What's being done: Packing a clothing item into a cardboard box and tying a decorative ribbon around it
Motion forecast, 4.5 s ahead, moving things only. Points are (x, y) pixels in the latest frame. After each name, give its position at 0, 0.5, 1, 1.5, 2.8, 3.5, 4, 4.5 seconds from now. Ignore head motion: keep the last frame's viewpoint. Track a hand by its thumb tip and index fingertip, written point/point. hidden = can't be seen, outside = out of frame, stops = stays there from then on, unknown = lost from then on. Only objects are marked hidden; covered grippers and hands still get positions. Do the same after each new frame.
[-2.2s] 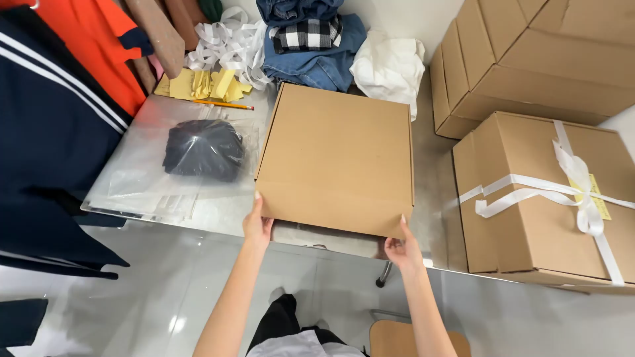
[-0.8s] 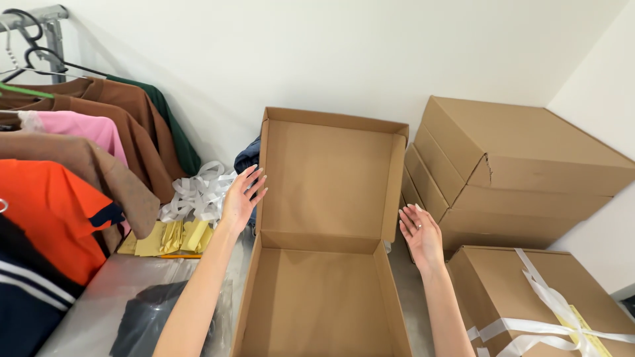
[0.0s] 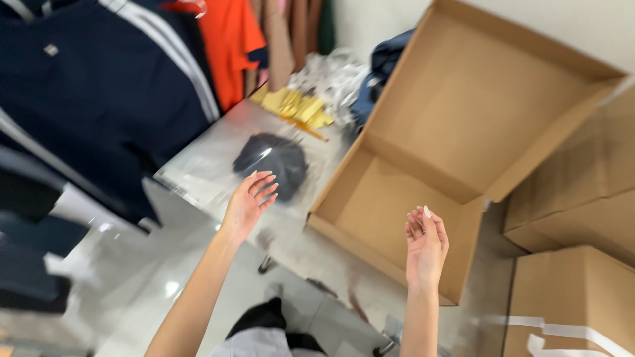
dark garment in clear plastic bag: (271, 165) (271, 165) (271, 167) (288, 175) (359, 189) (397, 205) (397, 204) (394, 196)
left hand: (255, 174)/(266, 174) (202, 199)/(214, 197) (208, 142)/(207, 142) (238, 149)/(230, 152) (326, 137)/(325, 142) (366, 166)/(361, 162) (401, 194)/(399, 176) (378, 159)/(375, 157)
right hand: (427, 214)/(422, 213) (283, 208)/(288, 199) (297, 155)/(303, 167) (325, 179)/(341, 190) (427, 221)/(421, 225) (455, 224)/(466, 217) (411, 198)/(430, 195) (450, 207)/(458, 202)

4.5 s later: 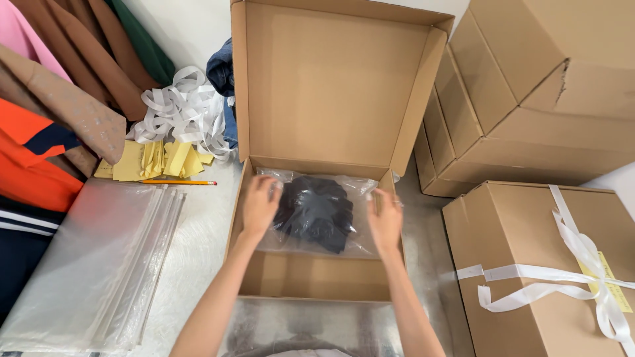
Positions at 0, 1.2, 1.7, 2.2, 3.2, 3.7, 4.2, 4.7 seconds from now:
flat cardboard mailer box: (322, 167) (321, 219) (310, 236) (310, 236) (314, 247) (311, 244) (314, 240) (316, 228)
left hand: (280, 184)/(277, 182) (229, 201)/(234, 193) (239, 219)/(231, 203) (234, 247)/(220, 245) (228, 266)/(227, 272) (228, 264)/(226, 275) (228, 264)/(220, 259) (295, 300)/(301, 285)
right hand: (371, 198)/(375, 190) (411, 223)/(407, 212) (377, 250)/(395, 218) (378, 259)/(400, 242) (376, 273)/(398, 265) (376, 273)/(399, 277) (393, 282)/(410, 274) (305, 301)/(304, 290)

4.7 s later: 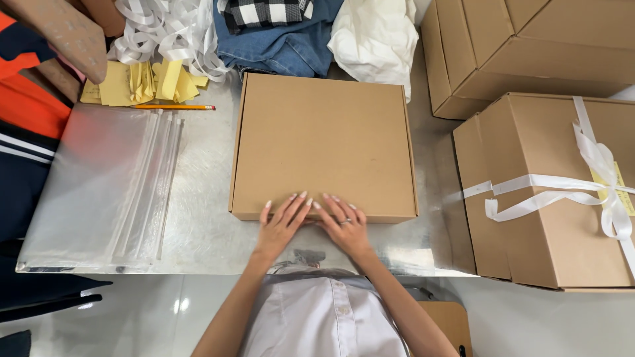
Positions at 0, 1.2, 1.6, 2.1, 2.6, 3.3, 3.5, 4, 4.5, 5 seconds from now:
long white ribbon: hidden hidden hidden hidden (182, 48) (179, 47) (222, 60) (313, 94) (347, 143) (333, 152)
left hand: (305, 218)/(311, 203) (271, 126)/(263, 110) (185, 111)/(188, 106) (156, 91)/(166, 94) (192, 69)/(190, 59) (173, 69)/(166, 40) (199, 98)/(198, 93) (224, 125)/(224, 134) (225, 125)/(233, 126) (287, 140)/(269, 123)
right hand: (315, 218)/(314, 207) (376, 143)/(383, 129) (285, 113)/(282, 107) (176, 89)/(181, 93) (199, 106)/(206, 106) (182, 26)/(180, 31) (244, 24)/(247, 16) (398, 77)/(423, 63) (472, 129)/(485, 125) (409, 146)/(395, 132)

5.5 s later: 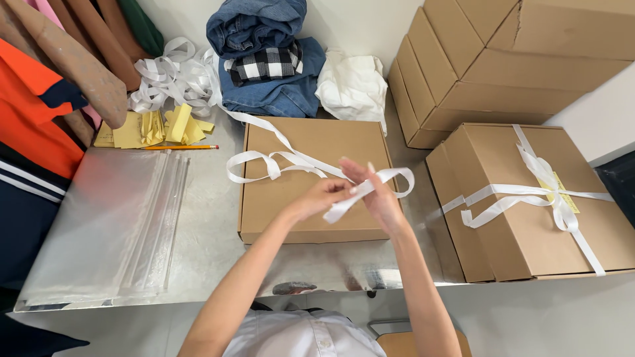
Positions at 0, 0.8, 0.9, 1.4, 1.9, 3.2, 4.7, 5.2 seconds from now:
long white ribbon: (332, 178) (336, 170) (338, 171) (316, 188) (320, 183) (312, 183) (318, 181) (313, 178)
left hand: (356, 191)/(354, 196) (241, 166)/(245, 173) (248, 167)/(249, 174) (182, 164)/(176, 160) (331, 191)/(325, 197) (284, 181)/(281, 179) (242, 182)/(241, 187) (234, 180)/(234, 186)
right hand: (372, 166)/(346, 159) (435, 165)/(438, 158) (444, 167)/(442, 162) (434, 169)/(433, 167) (445, 176)/(441, 175) (343, 186)/(342, 183) (391, 183)/(389, 185) (386, 187)/(384, 186)

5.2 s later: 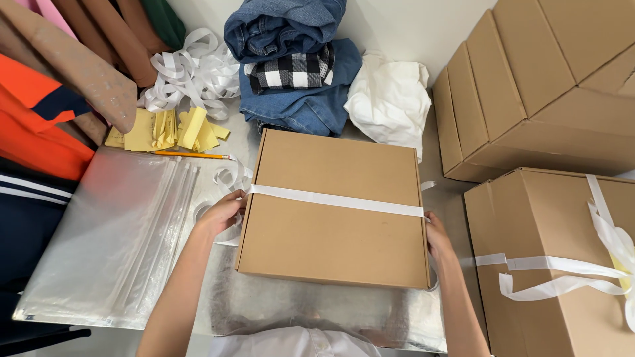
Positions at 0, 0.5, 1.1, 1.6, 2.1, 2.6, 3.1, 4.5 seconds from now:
flat cardboard mailer box: (335, 206) (337, 221) (349, 177) (351, 145) stops
long white ribbon: (335, 200) (336, 191) (233, 220) (276, 198) (264, 189) (257, 189) (250, 197) (305, 192)
left hand: (250, 196)/(250, 202) (238, 199)/(235, 204) (228, 179)/(237, 181) (251, 168)/(260, 167) (260, 165)/(265, 163) (252, 168)/(249, 164) (245, 171)/(252, 160) (317, 188)/(320, 185)
right hand: (416, 218)/(414, 217) (425, 215)/(419, 212) (437, 202)/(428, 202) (438, 190)/(427, 190) (425, 204)/(421, 210) (420, 201)/(416, 207) (422, 203)/(419, 209) (389, 193)/(387, 188)

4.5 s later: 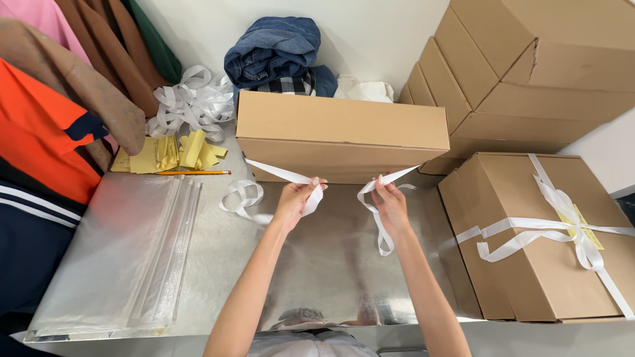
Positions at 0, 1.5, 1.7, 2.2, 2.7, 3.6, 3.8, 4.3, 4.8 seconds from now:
long white ribbon: (308, 186) (350, 197) (357, 195) (357, 181) (358, 181) (341, 184) (341, 181) (337, 180) (331, 174)
left hand: (318, 180)/(319, 178) (338, 177)/(336, 181) (338, 172)/(336, 175) (282, 160)/(285, 152) (286, 159)/(291, 152) (339, 171)/(339, 169) (341, 173)/(338, 170) (342, 173)/(339, 174) (338, 165)/(335, 166)
right hand: (377, 179)/(374, 177) (357, 180)/(353, 188) (357, 179)/(354, 182) (358, 168)/(353, 168) (359, 168)/(354, 167) (346, 160)/(348, 165) (341, 165)/(344, 164) (338, 165)/(341, 163) (333, 166)/(330, 175)

